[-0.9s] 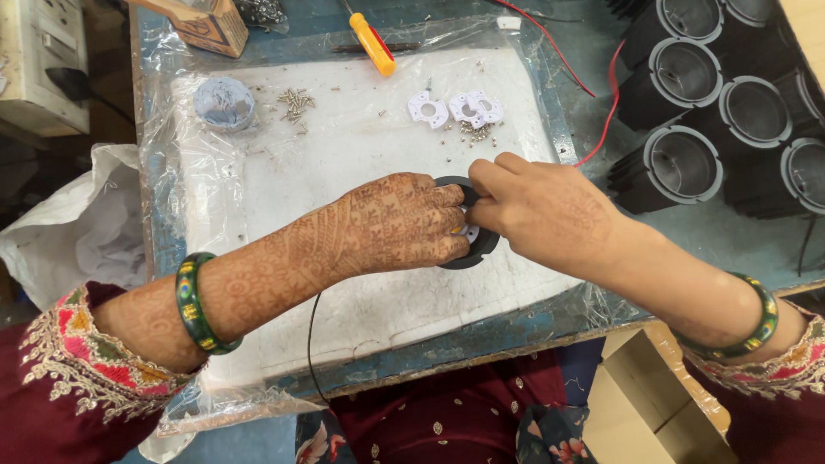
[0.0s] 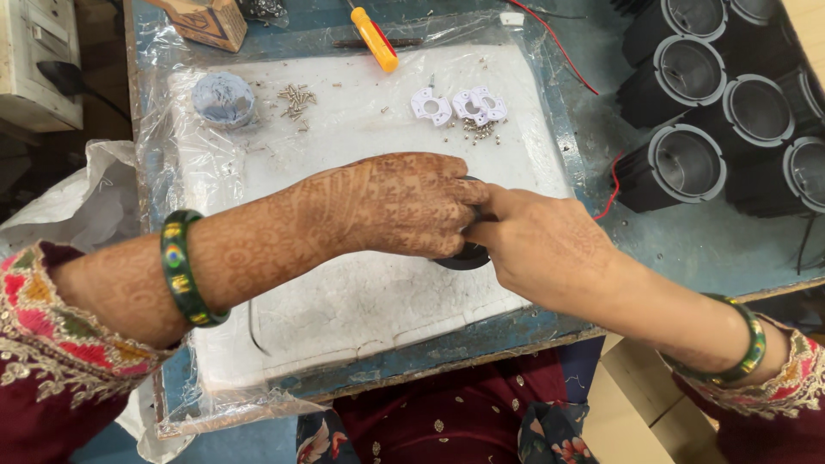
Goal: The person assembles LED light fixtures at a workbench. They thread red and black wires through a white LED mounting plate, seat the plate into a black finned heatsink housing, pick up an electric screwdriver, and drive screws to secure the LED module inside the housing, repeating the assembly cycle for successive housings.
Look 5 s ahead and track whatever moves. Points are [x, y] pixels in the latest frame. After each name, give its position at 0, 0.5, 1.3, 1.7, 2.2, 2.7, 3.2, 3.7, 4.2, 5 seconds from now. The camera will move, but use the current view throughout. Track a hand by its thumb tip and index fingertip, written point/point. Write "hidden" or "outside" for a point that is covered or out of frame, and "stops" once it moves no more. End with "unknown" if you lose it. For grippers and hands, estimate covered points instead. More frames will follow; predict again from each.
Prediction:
black finned heatsink housing: [460, 232] [460, 232] [460, 232] [467, 236] [469, 289] [469, 290] [468, 292] [469, 290] [463, 292] [462, 285]
white LED mounting plate: [469, 228] [468, 227] hidden hidden hidden hidden hidden hidden [453, 294] [462, 284]
red wire: [608, 204] [599, 206] [588, 231] [582, 222] [567, 209] [572, 207] [572, 209] [571, 206] [570, 205] [549, 207]
black wire: [250, 316] [317, 131] [337, 92] [333, 96] [282, 216] [296, 199] [300, 195] [298, 196] [297, 192] [254, 215]
left hand: [437, 239]/[426, 229] [435, 230]/[425, 225] [439, 237]/[438, 233] [439, 237]/[439, 232] [447, 324]/[450, 313] [443, 331]/[449, 314] [444, 331]/[454, 309] [447, 325]/[458, 305] [419, 362]/[439, 317] [430, 328]/[446, 305]
right hand: [499, 243]/[469, 242] [488, 252]/[466, 251] [482, 300]/[525, 245] [430, 275]/[470, 191] [481, 336]/[449, 243] [482, 343]/[443, 251] [480, 342]/[443, 249] [483, 340]/[445, 249] [486, 342]/[450, 248] outside

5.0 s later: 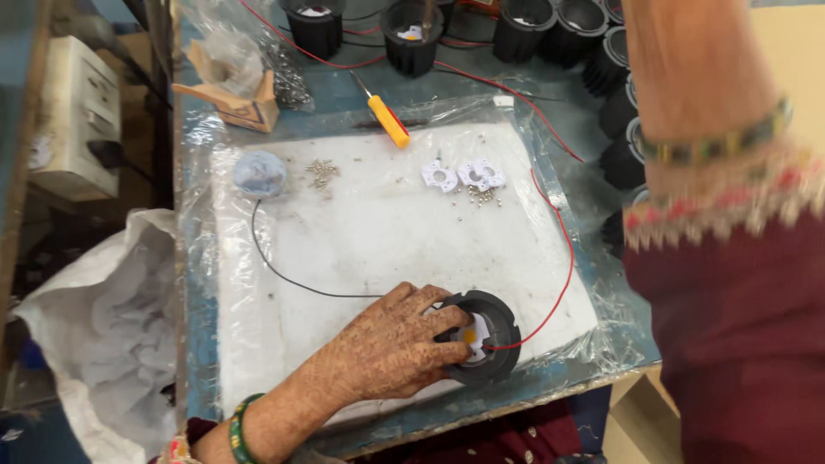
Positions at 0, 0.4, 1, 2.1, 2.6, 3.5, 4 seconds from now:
black finned heatsink housing: [476, 338] [483, 338] [480, 345] [481, 345] [485, 341] [494, 334] [494, 334]
green electric screwdriver: hidden hidden [634, 145] [596, 125] [608, 199] [636, 347] [627, 344]
left hand: [443, 381]/[458, 357] [451, 383]/[465, 361] [444, 389]/[462, 364] [446, 388]/[463, 363] [447, 387]/[467, 359] [460, 388]/[477, 355] [459, 388]/[480, 356]
right hand: [694, 54]/[675, 22] [689, 13]/outside [761, 177]/[615, 113] [662, 145]/[547, 101] [815, 177]/[671, 163] [734, 373]/[756, 381] [691, 356]/[706, 350]

